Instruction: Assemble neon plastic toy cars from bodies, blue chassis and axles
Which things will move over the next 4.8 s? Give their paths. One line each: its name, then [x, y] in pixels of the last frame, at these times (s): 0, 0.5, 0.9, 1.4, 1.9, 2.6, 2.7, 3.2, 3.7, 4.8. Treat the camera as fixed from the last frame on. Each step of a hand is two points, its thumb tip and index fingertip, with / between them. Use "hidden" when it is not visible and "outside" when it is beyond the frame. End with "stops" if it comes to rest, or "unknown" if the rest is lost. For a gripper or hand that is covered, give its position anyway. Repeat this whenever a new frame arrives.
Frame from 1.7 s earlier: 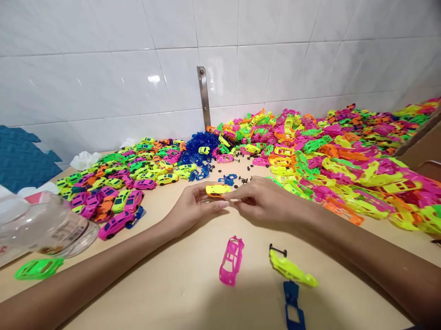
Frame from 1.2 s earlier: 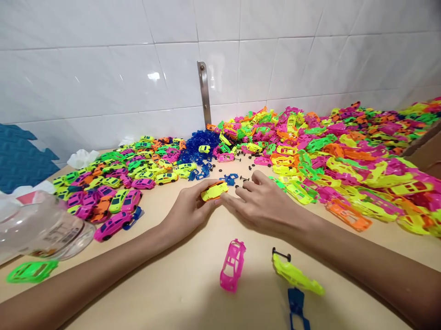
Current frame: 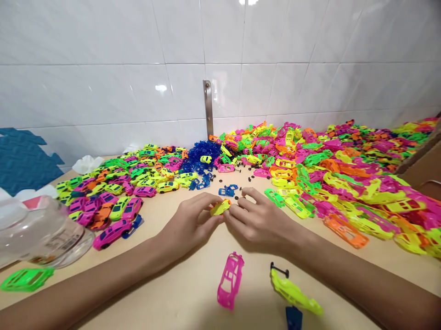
orange car body with blue window insert: [219, 208] [227, 208] [223, 230] [229, 223] [230, 222] [227, 216] [227, 216] [224, 223] [222, 221] [222, 210]
neon yellow car base plate: [220, 208] [221, 211] [225, 215] [227, 214] [226, 219] [225, 210] [224, 210] [220, 216] [203, 210] [211, 209]
left hand: [223, 216]/[226, 207] [229, 222]/[222, 213] [231, 223]/[230, 216] [224, 230]/[235, 216] [217, 234]/[228, 228] [224, 221]/[227, 214] [223, 222]/[226, 214] [226, 228]/[222, 218] [222, 223]/[209, 212] [216, 215]/[225, 200]
right hand: [231, 221]/[231, 218] [231, 226]/[228, 222] [231, 226]/[232, 220] [234, 218]/[236, 217] [228, 233]/[237, 234] [236, 213]/[234, 216] [235, 214]/[233, 215] [231, 221]/[230, 221] [232, 232]/[235, 227] [224, 217]/[224, 196]

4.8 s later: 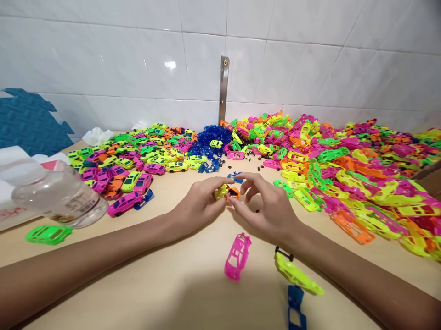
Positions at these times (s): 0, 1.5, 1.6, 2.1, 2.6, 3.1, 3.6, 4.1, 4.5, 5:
orange car body with blue window insert: [233, 193] [234, 187] [234, 186] [237, 189] [237, 191] [235, 190] [241, 199] [240, 195] [237, 191] [232, 191]
neon yellow car base plate: [221, 192] [239, 196] [239, 194] [239, 194] [240, 197] [238, 198] [236, 197] [235, 194] [233, 191] [233, 201]
left hand: [226, 197]/[236, 185] [237, 198]/[240, 187] [236, 197]/[238, 186] [240, 205]/[242, 189] [236, 204]/[238, 192] [238, 203]/[233, 193] [241, 195]/[232, 192] [239, 190]/[231, 191] [239, 190]/[238, 182] [243, 198]/[246, 187]
right hand: [235, 200]/[236, 180] [241, 190]/[237, 185] [242, 190]/[236, 184] [245, 193]/[239, 187] [249, 193]/[247, 186] [246, 200]/[241, 198] [247, 189]/[244, 192] [250, 192]/[239, 192] [246, 184]/[241, 174] [237, 192]/[240, 188]

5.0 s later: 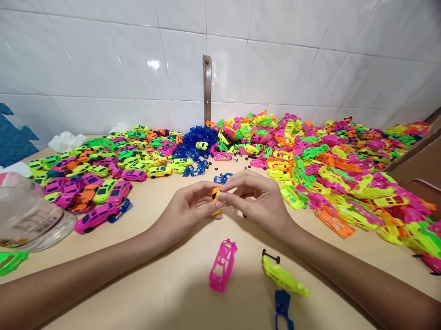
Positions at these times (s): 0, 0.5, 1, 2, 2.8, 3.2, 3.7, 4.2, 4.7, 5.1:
orange car body with blue window insert: [215, 195] [217, 199] [217, 202] [213, 201] [217, 207] [217, 211] [216, 205] [217, 211] [223, 207] [223, 203]
neon yellow car base plate: [216, 206] [216, 212] [215, 207] [221, 204] [224, 210] [225, 213] hidden hidden hidden hidden
left hand: [226, 202]/[230, 191] [224, 207]/[235, 195] [226, 208]/[235, 193] [216, 205]/[218, 193] [215, 210]/[220, 208] [221, 213]/[221, 213] [214, 209]/[218, 196] [209, 214]/[218, 198] [222, 216]/[227, 203] [227, 217]/[222, 198]
right hand: [220, 196]/[223, 192] [219, 205]/[222, 199] [223, 211]/[219, 197] [231, 208]/[226, 201] [230, 219]/[239, 215] [228, 221]/[236, 222] [232, 215]/[240, 216] [231, 219]/[243, 218] [238, 209]/[249, 210] [237, 204]/[234, 194]

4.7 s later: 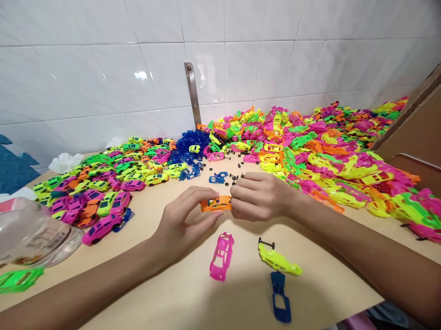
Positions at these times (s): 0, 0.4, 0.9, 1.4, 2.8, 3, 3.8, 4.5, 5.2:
orange car body with blue window insert: [216, 204] [215, 201] [216, 206] [216, 207] [222, 207] [222, 207] [214, 198] [210, 195] [208, 194]
left hand: [217, 213]/[219, 199] [221, 212]/[214, 196] [218, 215]/[218, 199] [216, 216]/[220, 199] [220, 218]/[224, 202] [220, 218]/[225, 201] [219, 205]/[217, 187] [214, 198]/[214, 181] [214, 196]/[209, 194]
right hand: [231, 204]/[241, 204] [228, 200]/[224, 191] [229, 204]/[225, 195] [227, 207]/[226, 198] [231, 204]/[223, 196] [232, 205]/[225, 196] [222, 193]/[236, 201] [223, 188]/[233, 205] [220, 191]/[219, 180]

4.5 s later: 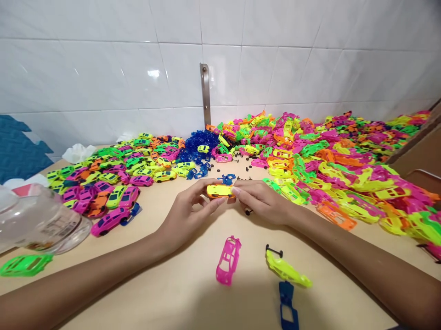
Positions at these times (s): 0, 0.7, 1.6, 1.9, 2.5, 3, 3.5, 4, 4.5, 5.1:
orange car body with blue window insert: [220, 196] [218, 195] [219, 206] [219, 208] [223, 211] [222, 211] [228, 211] [230, 210] [230, 208] [226, 207]
neon yellow car base plate: [220, 190] [217, 191] [224, 206] [222, 203] [227, 205] [228, 204] [233, 205] [235, 216] [235, 212] [232, 206]
left hand: [225, 199]/[225, 182] [224, 197]/[218, 195] [222, 219]/[226, 215] [222, 218]/[223, 216] [226, 221]/[226, 218] [228, 220]/[227, 217] [233, 223]/[234, 221] [231, 222]/[231, 223] [234, 223]/[232, 219] [229, 220]/[233, 206]
right hand: [234, 191]/[242, 208] [230, 193]/[229, 181] [225, 217]/[227, 206] [222, 216]/[225, 206] [235, 216]/[229, 212] [236, 212]/[229, 213] [236, 216]/[243, 215] [244, 215]/[246, 215] [242, 214]/[245, 212] [239, 209]/[233, 211]

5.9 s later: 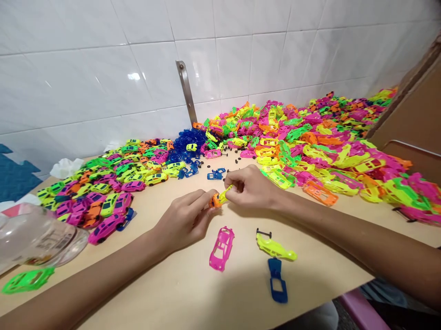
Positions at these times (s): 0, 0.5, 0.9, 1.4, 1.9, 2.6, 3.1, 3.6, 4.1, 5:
orange car body with blue window insert: [214, 201] [199, 177] [205, 186] [211, 188] [202, 184] [211, 196] [211, 193] [211, 194] [213, 191] [213, 190]
neon yellow car base plate: [225, 194] [223, 180] [225, 182] [228, 182] [233, 173] [224, 182] [224, 182] [224, 182] [224, 182] hidden
left hand: [215, 211]/[222, 197] [203, 184]/[207, 181] [208, 192]/[211, 184] [215, 200]/[217, 185] [209, 195]/[211, 181] [213, 200]/[223, 201] [213, 199]/[226, 193] [216, 203]/[220, 203] [214, 196]/[217, 201] [210, 194]/[216, 187]
right hand: [232, 192]/[232, 197] [232, 176]/[228, 181] [232, 172]/[229, 178] [218, 188]/[215, 188] [226, 177]/[225, 177] [217, 186]/[213, 186] [218, 186]/[218, 187] [220, 185]/[223, 191] [221, 186]/[221, 184] [217, 191]/[218, 184]

